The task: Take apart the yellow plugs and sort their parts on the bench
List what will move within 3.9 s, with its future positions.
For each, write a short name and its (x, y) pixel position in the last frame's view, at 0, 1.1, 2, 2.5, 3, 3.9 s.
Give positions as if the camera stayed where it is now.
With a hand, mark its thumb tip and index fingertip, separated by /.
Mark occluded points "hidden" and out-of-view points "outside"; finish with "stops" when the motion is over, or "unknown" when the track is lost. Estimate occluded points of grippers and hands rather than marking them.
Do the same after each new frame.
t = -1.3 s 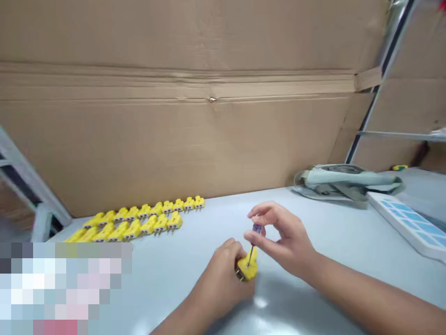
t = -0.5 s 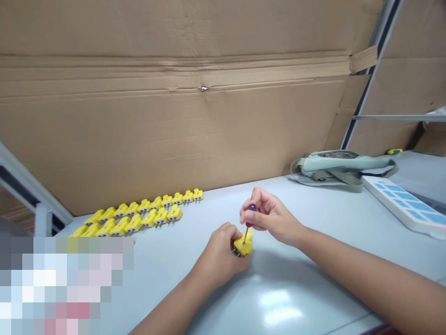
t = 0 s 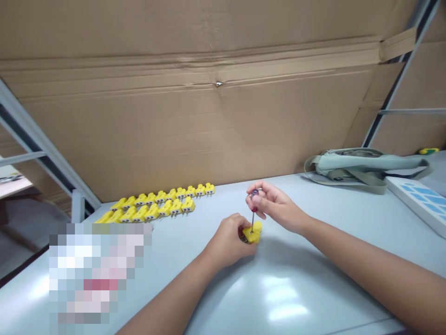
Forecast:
purple and red screwdriver: (254, 207) (254, 204) (253, 200) (253, 202) (248, 202) (251, 198)
right hand: (252, 198)/(249, 195) (257, 192)/(245, 198) (253, 195)/(246, 203) (249, 211)/(242, 207) (249, 215)/(248, 218) (251, 207)/(246, 214)

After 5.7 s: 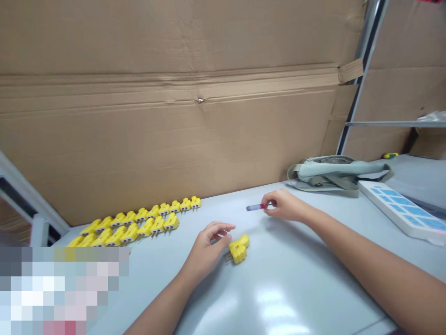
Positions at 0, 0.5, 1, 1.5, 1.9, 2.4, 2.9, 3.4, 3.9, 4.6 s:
purple and red screwdriver: (260, 207) (267, 206) (270, 206) (279, 200) (280, 194) (265, 190) (258, 230) (251, 241) (262, 213) (275, 179)
yellow plug cover: (238, 247) (238, 247) (238, 247) (238, 247) (238, 247) (240, 246) (243, 250) (246, 249) (251, 220) (274, 186)
left hand: (231, 236)/(236, 229) (231, 237)/(234, 236) (230, 237)/(233, 238) (230, 237)/(234, 238) (228, 239)/(231, 237) (234, 260)/(236, 252) (238, 265)/(244, 252) (240, 267)/(239, 254) (235, 267)/(231, 254) (232, 262)/(230, 254)
right hand: (270, 211)/(264, 213) (276, 211)/(270, 211) (276, 209)/(273, 211) (286, 204)/(283, 205) (282, 199)/(281, 196) (267, 188)/(264, 192) (247, 246)/(235, 221) (249, 262)/(240, 250) (251, 232)/(246, 218) (273, 187)/(276, 184)

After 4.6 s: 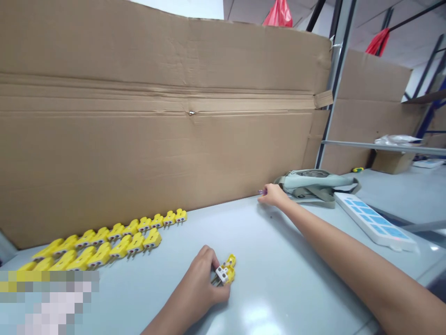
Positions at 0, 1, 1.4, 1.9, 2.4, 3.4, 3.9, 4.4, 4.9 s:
purple and red screwdriver: (263, 192) (267, 187) (244, 211) (240, 227) (235, 229) (223, 235) stops
left hand: (219, 284)/(217, 274) (220, 284)/(217, 274) (224, 287)/(220, 267) (221, 296)/(227, 269) (232, 287)/(230, 269) stops
right hand: (261, 199)/(263, 197) (264, 195)/(268, 191) (242, 224)/(239, 222) (238, 223)/(231, 207) (232, 228)/(236, 214) (220, 218)/(214, 232) (223, 223)/(214, 232) (227, 223)/(215, 230) (224, 227)/(214, 233)

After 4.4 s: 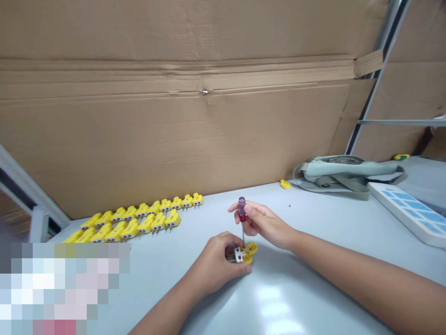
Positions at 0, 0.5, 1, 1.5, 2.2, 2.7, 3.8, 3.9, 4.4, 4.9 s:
purple and red screwdriver: (242, 216) (240, 217) (239, 223) (240, 216) (243, 209) (239, 238) (248, 262) (247, 262) (257, 268) (276, 198)
left hand: (249, 268)/(246, 251) (249, 269)/(246, 252) (247, 269)/(248, 252) (247, 270)/(246, 253) (246, 270)/(245, 252) (248, 264)/(244, 251) (246, 267)/(244, 254) (246, 266)/(245, 255) (252, 270)/(250, 260) (248, 266)/(248, 258)
right hand: (244, 206)/(231, 213) (241, 211)/(230, 216) (238, 233)/(241, 233) (238, 237)/(236, 229) (242, 225)/(238, 229) (247, 246)/(245, 244) (254, 257)/(245, 258) (255, 259)/(248, 259) (260, 257)/(259, 258) (283, 201)/(279, 203)

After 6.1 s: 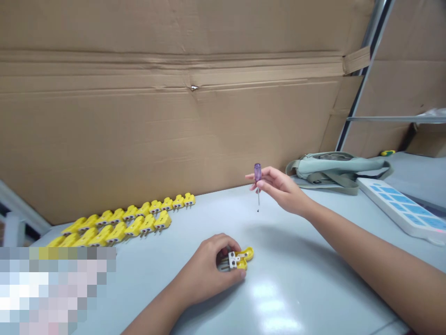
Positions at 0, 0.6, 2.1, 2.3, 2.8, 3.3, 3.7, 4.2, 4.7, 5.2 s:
purple and red screwdriver: (258, 181) (243, 216) (245, 225) (249, 230) (237, 228) (235, 242) (242, 242) (242, 229) (246, 231) (242, 232)
left hand: (240, 273)/(241, 260) (241, 273)/(246, 260) (242, 273)/(247, 263) (239, 277)/(246, 267) (236, 277)/(248, 266) (233, 279)/(244, 271) (233, 281)/(246, 267) (235, 279)/(244, 267) (237, 265)/(246, 266) (244, 264)/(251, 270)
right hand: (259, 183)/(256, 181) (241, 219)/(237, 195) (249, 210)/(233, 216) (246, 236)/(252, 224) (241, 237)/(244, 233) (241, 254)/(243, 247) (242, 262)/(244, 250) (242, 243)/(238, 249) (245, 250)/(248, 244) (245, 247)/(243, 251)

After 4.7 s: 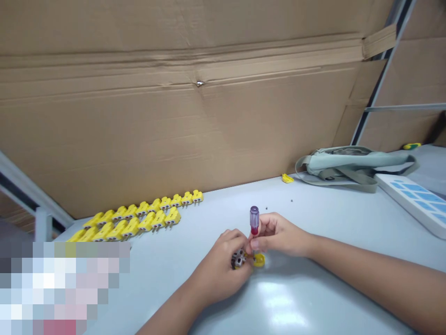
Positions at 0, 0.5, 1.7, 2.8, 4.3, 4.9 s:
purple and red screwdriver: (254, 229) (251, 230) (259, 204) (264, 188) (271, 212) (271, 212)
left hand: (246, 262)/(255, 263) (253, 261)/(260, 268) (244, 242)/(247, 248) (263, 200)/(261, 201) (264, 201)/(268, 201) (249, 214)/(251, 213)
right hand: (253, 248)/(257, 242) (254, 245)/(252, 249) (267, 205)/(263, 208) (265, 206)/(261, 203) (281, 212)/(274, 214) (280, 213)/(273, 214)

